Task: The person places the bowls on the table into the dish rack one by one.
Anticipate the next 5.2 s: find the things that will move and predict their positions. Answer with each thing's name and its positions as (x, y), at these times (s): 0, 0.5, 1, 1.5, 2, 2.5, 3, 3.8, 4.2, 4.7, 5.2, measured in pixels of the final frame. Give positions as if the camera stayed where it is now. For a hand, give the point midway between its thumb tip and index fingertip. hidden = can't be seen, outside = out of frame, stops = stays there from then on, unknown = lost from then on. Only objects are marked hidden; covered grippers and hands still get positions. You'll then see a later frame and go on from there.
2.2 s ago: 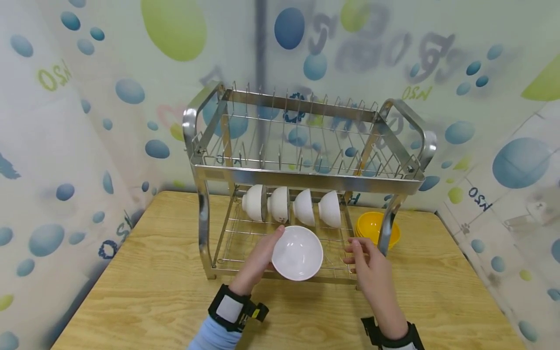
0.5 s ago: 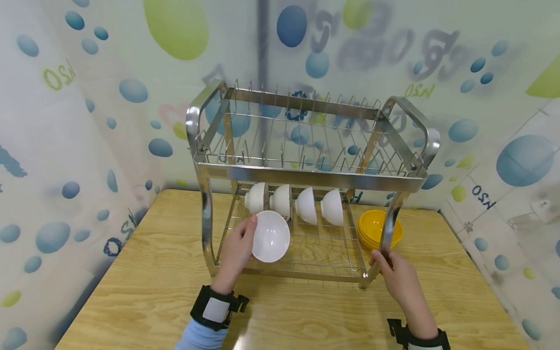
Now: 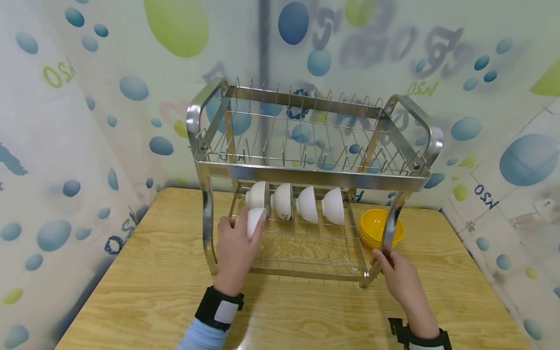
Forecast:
white bowl: (255, 224) (253, 227) (256, 231) (256, 234) (256, 235) (262, 233) stops
left hand: (250, 215) (251, 220) (252, 223) (251, 224) (249, 224) (251, 217) (254, 215) (248, 217) (245, 218) (241, 218) (239, 218)
right hand: (369, 254) (369, 254) (370, 254) (370, 253) (370, 250) (376, 246) (393, 241) (411, 238) (401, 238) (397, 238) (391, 239)

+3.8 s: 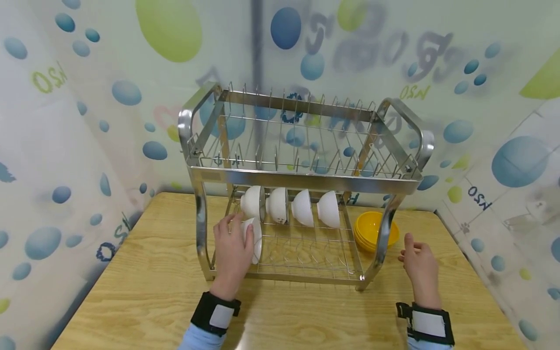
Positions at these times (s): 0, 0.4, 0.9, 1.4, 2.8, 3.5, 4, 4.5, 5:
yellow bowl: (376, 227) (376, 227) (376, 227) (376, 227) (380, 225) (403, 228) (417, 242) (415, 251) (383, 257)
left hand: (242, 221) (239, 222) (235, 222) (233, 223) (241, 218) (247, 216) (255, 217) (263, 219) (269, 222)
right hand: (406, 240) (397, 240) (393, 241) (386, 241) (395, 223) (424, 223) (441, 235) (438, 240) (397, 239)

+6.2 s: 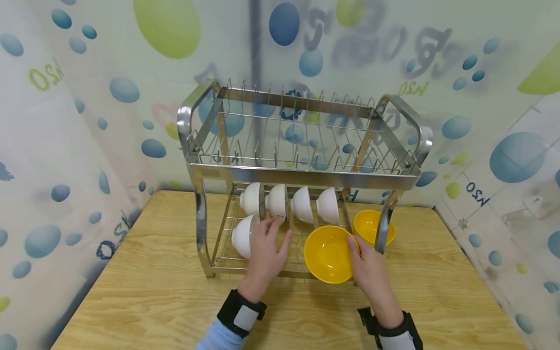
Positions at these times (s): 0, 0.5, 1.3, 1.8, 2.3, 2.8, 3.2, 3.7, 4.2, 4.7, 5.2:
yellow bowl: (331, 254) (322, 250) (310, 249) (304, 247) (304, 249) (304, 250) (302, 248) (300, 246) (298, 244) (296, 242) (294, 240)
right hand: (341, 239) (332, 233) (320, 232) (315, 230) (313, 232) (313, 233) (316, 232) (332, 235) (347, 254) (369, 266) (361, 263)

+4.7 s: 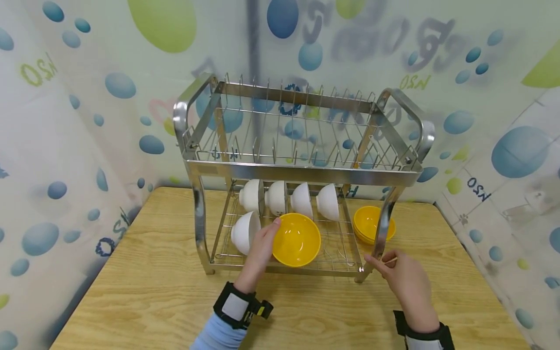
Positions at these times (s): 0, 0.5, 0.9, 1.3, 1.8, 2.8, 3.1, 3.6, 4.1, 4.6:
yellow bowl: (296, 239) (294, 237) (292, 235) (290, 233) (285, 229) (276, 223) (277, 225) stops
left hand: (278, 223) (275, 220) (273, 218) (275, 216) (274, 212) (274, 213) (276, 215) (277, 217) (277, 219) (274, 223)

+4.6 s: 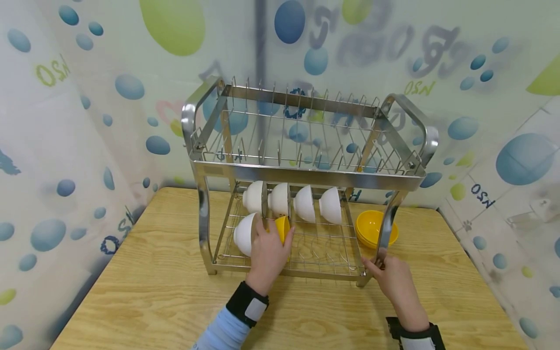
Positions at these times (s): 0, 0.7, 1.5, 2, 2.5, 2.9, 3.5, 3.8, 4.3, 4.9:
left hand: (277, 225) (276, 224) (284, 228) (272, 226) (260, 225) (251, 224) (242, 223) stops
right hand: (363, 262) (363, 262) (364, 259) (369, 266) (375, 266) (383, 262) (396, 234) (395, 230) (389, 234) (386, 238)

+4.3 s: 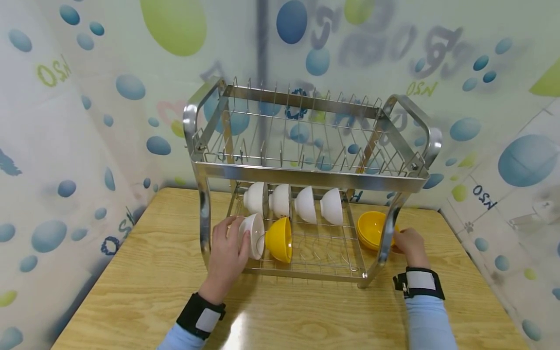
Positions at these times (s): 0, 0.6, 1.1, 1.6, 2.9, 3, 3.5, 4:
yellow bowl: (377, 227) (377, 228) (377, 228) (378, 227) (408, 232) (412, 234) (419, 249) (423, 257)
left hand: (241, 226) (242, 225) (246, 220) (256, 216) (275, 216) (277, 216) (280, 217) (285, 218)
right hand: (391, 235) (388, 239) (387, 234) (391, 227) (427, 225) (431, 227) (441, 240) (447, 247)

